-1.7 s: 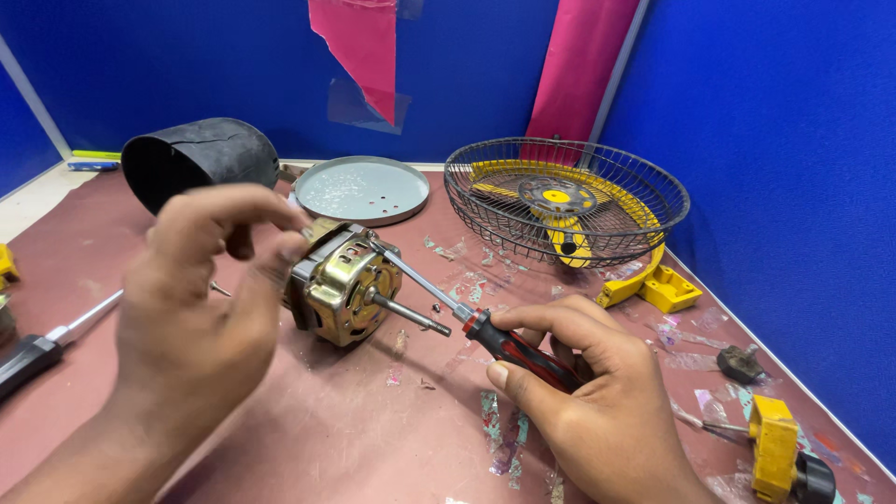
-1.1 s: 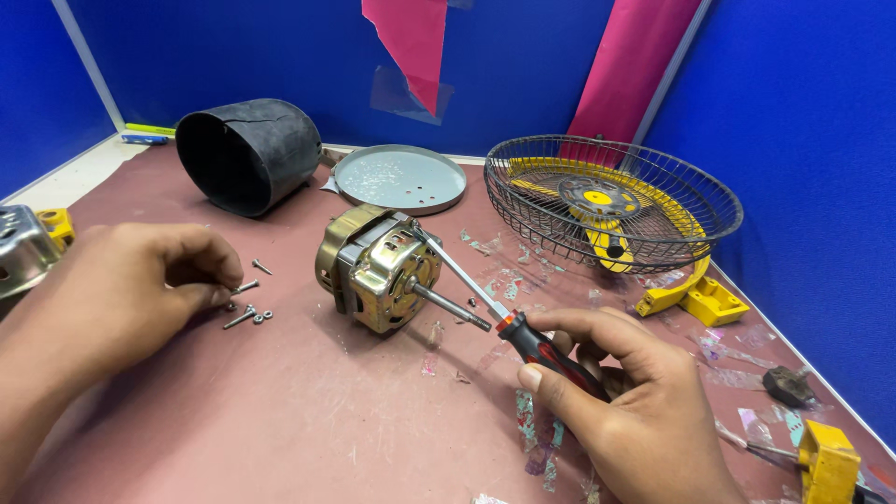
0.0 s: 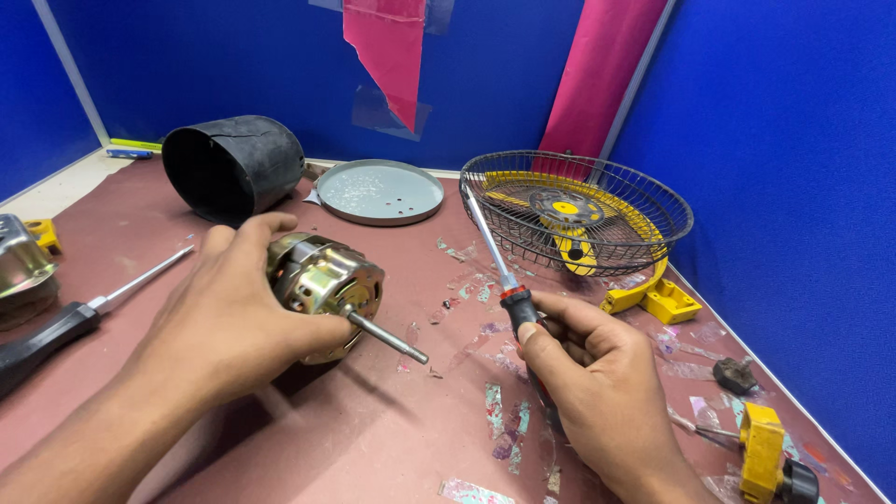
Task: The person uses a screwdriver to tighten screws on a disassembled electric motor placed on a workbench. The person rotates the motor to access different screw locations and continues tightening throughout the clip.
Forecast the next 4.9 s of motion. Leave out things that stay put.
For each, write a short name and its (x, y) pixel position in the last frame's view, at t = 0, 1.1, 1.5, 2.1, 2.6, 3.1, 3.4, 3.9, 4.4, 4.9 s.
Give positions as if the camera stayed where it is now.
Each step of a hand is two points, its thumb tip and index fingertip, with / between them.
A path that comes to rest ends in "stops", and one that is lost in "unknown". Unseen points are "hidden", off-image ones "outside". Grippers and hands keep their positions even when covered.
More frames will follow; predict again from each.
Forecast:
brass-colored electric motor with shaft: (322, 291) (346, 286) (337, 287) (367, 314) (314, 374) (293, 396) (258, 384) (269, 405) (293, 388) (281, 379)
red and black screwdriver: (517, 300) (506, 307) (503, 316) (484, 313) (489, 390) (494, 409) (483, 411) (444, 475) (462, 483) (459, 479)
left hand: (340, 333)/(280, 223) (374, 346)/(308, 236) (362, 365)/(279, 231) (390, 355)/(334, 282) (348, 430)/(295, 293) (318, 471)/(268, 321) (308, 432)/(235, 302) (306, 443)/(232, 328) (218, 393)/(238, 340) (207, 366)/(232, 343)
right hand: (525, 331)/(518, 305) (523, 355)/(529, 295) (524, 368)/(531, 311) (496, 348)/(504, 304) (520, 427)/(533, 376) (522, 461)/(535, 398) (516, 480)/(532, 411) outside/(510, 474) outside/(528, 487) outside/(524, 480)

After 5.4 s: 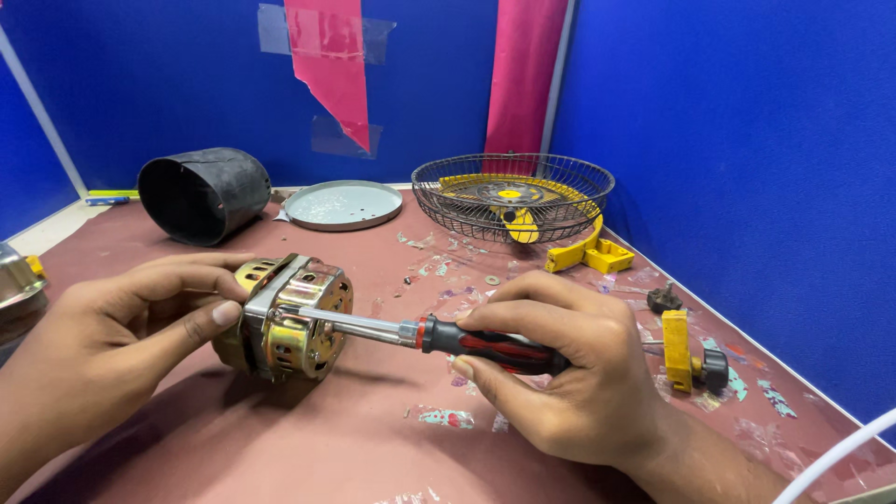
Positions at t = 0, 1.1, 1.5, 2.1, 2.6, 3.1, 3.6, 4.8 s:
left hand: (224, 313)/(241, 298) (234, 303)/(246, 286) (238, 302)/(251, 284) (233, 305)/(250, 279) (235, 303)/(252, 282) (231, 305)/(250, 281) (226, 307)/(243, 291) (222, 306)/(236, 283)
right hand: (470, 365)/(473, 325) (468, 366)/(461, 333) (468, 360)/(462, 326) (466, 370)/(460, 324) (459, 372)/(454, 326) (464, 373)/(449, 318) (479, 365)/(447, 328) (470, 376)/(449, 315)

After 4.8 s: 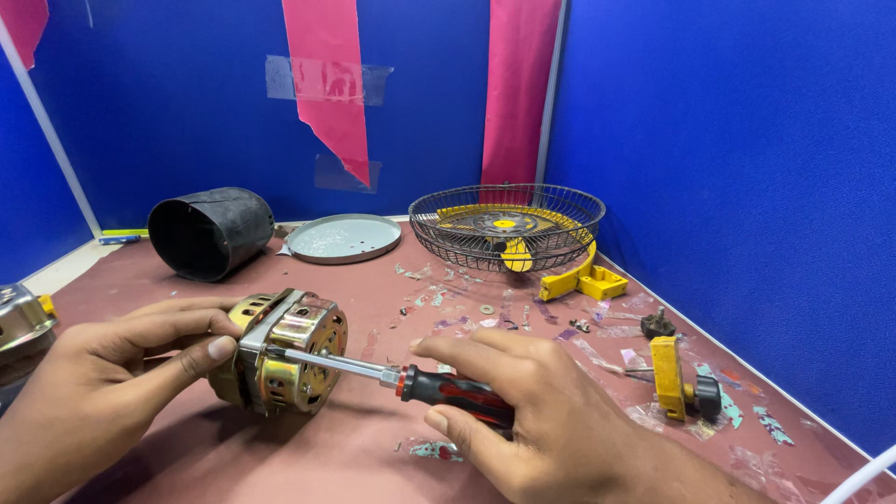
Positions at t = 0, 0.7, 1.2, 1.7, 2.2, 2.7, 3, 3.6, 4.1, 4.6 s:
right hand: (446, 417)/(426, 357) (450, 424)/(427, 366) (462, 409)/(431, 366) (456, 412)/(417, 373) (455, 409)/(424, 373) (456, 399)/(423, 354) (439, 415)/(426, 362) (448, 412)/(431, 364) (444, 409)/(430, 358) (452, 412)/(428, 367)

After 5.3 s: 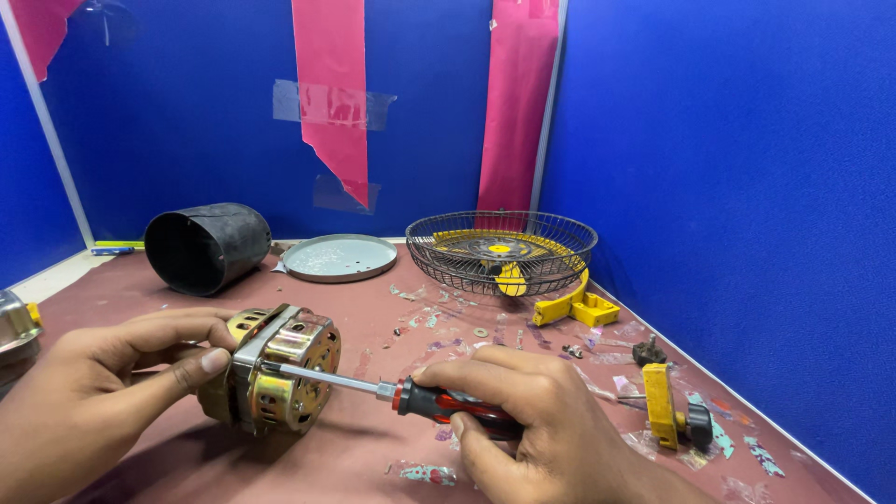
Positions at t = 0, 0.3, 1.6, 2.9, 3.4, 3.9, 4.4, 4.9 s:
right hand: (469, 424)/(424, 377) (477, 434)/(424, 380) (480, 430)/(411, 371) (470, 416)/(428, 377) (452, 442)/(415, 385) (458, 437)/(424, 389) (458, 436)/(415, 384) (447, 438)/(418, 387)

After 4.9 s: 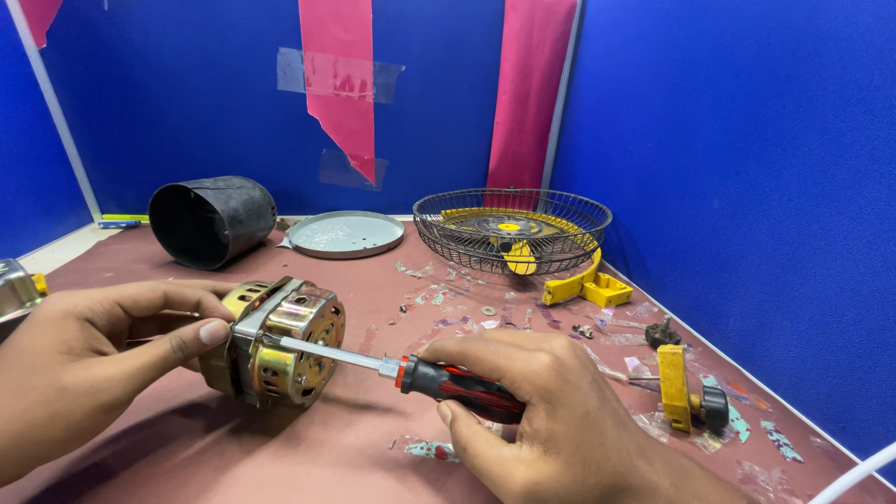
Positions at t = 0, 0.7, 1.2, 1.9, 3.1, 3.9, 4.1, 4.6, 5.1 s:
right hand: (457, 416)/(427, 364) (459, 410)/(432, 363) (455, 410)/(423, 358) (443, 400)/(420, 355) (464, 403)/(425, 357) (453, 395)/(426, 369) (461, 395)/(429, 355) (441, 411)/(424, 346) (462, 404)/(425, 359)

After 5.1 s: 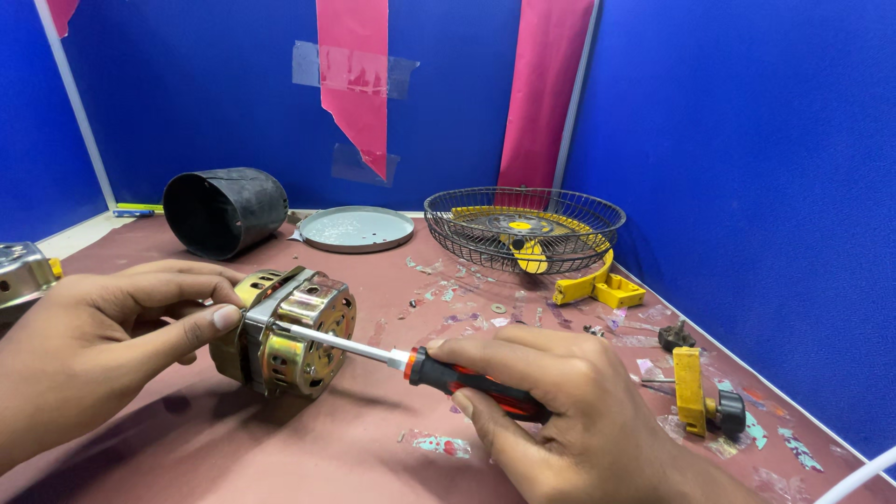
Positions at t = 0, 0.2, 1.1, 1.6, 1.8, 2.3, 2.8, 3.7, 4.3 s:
right hand: (476, 403)/(440, 356) (471, 404)/(438, 360) (456, 411)/(437, 339) (482, 394)/(443, 350) (480, 392)/(442, 350) (480, 389)/(443, 348) (463, 405)/(435, 334) (472, 423)/(436, 345) (476, 409)/(430, 353)

